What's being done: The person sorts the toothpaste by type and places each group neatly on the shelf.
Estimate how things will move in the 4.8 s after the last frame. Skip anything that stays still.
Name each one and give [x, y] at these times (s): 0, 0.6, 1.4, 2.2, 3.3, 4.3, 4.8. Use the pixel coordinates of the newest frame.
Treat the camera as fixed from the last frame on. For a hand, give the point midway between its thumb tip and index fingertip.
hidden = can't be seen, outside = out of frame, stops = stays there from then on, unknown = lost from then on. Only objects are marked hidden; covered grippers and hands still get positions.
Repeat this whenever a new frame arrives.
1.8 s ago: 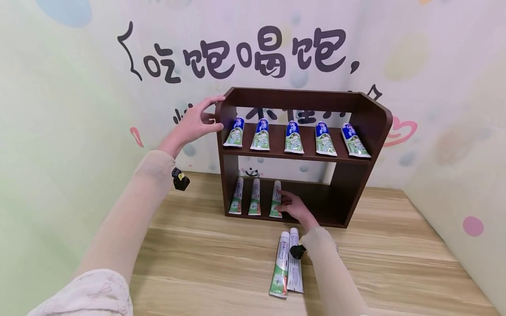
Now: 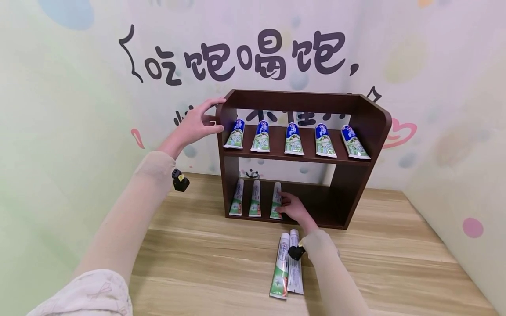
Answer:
right hand: [277, 200] [279, 194] [282, 201] [286, 225] [286, 247] [286, 252] [288, 252]

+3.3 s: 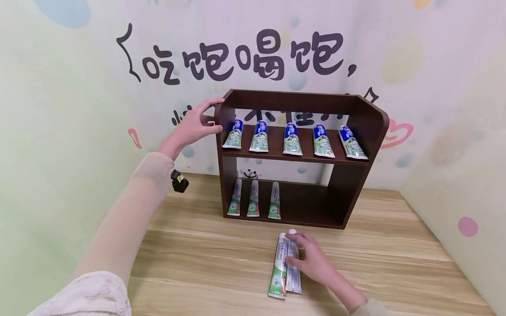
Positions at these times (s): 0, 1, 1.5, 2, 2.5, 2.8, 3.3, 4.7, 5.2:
green and white toothpaste tube: [293, 262] [294, 263] [295, 262] [299, 262] [304, 262] [308, 263] [306, 262] [302, 251] [302, 237]
right hand: [284, 247] [285, 252] [287, 252] [293, 249] [299, 252] [304, 254] [301, 254] [302, 243] [303, 230]

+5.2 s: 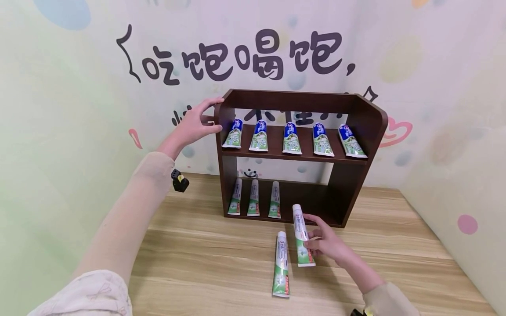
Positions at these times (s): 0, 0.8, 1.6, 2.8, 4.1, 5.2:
green and white toothpaste tube: [302, 236] [303, 213] [300, 195] [299, 190] [299, 199] [298, 201]
right hand: [302, 229] [305, 207] [303, 190] [302, 186] [298, 199] [298, 202]

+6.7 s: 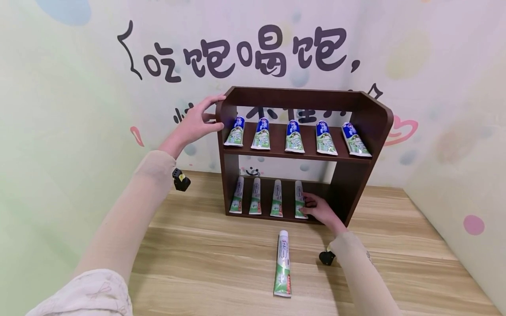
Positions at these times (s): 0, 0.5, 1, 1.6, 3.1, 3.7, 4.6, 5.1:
right hand: [301, 201] [301, 200] [304, 188] [300, 189] [292, 219] [289, 238] [274, 248] [273, 253]

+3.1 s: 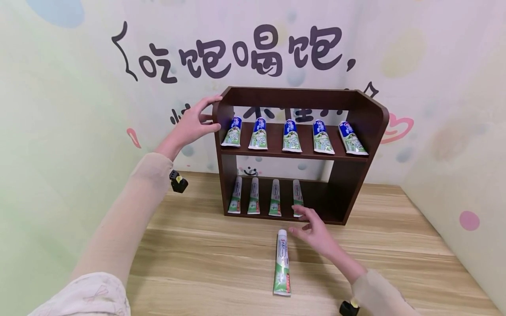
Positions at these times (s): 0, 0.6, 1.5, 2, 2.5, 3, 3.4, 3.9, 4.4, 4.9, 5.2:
green and white toothpaste tube: [282, 262] [282, 262] [279, 262] [280, 262] [279, 262] [280, 261] [278, 258] [283, 244] [294, 220] [308, 206] [312, 199]
right hand: [290, 218] [288, 237] [273, 247] [272, 252] [273, 255] [279, 255] [282, 256] [288, 246] [299, 227] [311, 213] [316, 208]

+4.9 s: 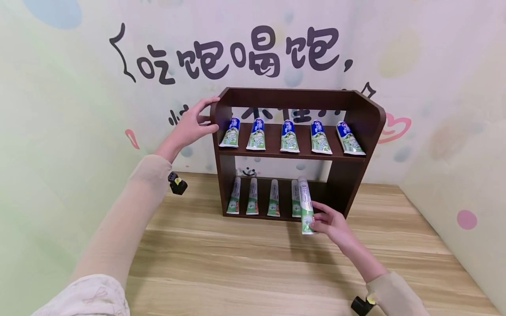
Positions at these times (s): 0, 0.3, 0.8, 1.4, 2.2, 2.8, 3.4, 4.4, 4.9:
green and white toothpaste tube: [306, 206] [311, 199] [314, 190] [319, 184] [323, 185] [323, 193] [321, 199] stops
right hand: [309, 213] [315, 208] [319, 199] [322, 193] [326, 194] [325, 201] [323, 206] stops

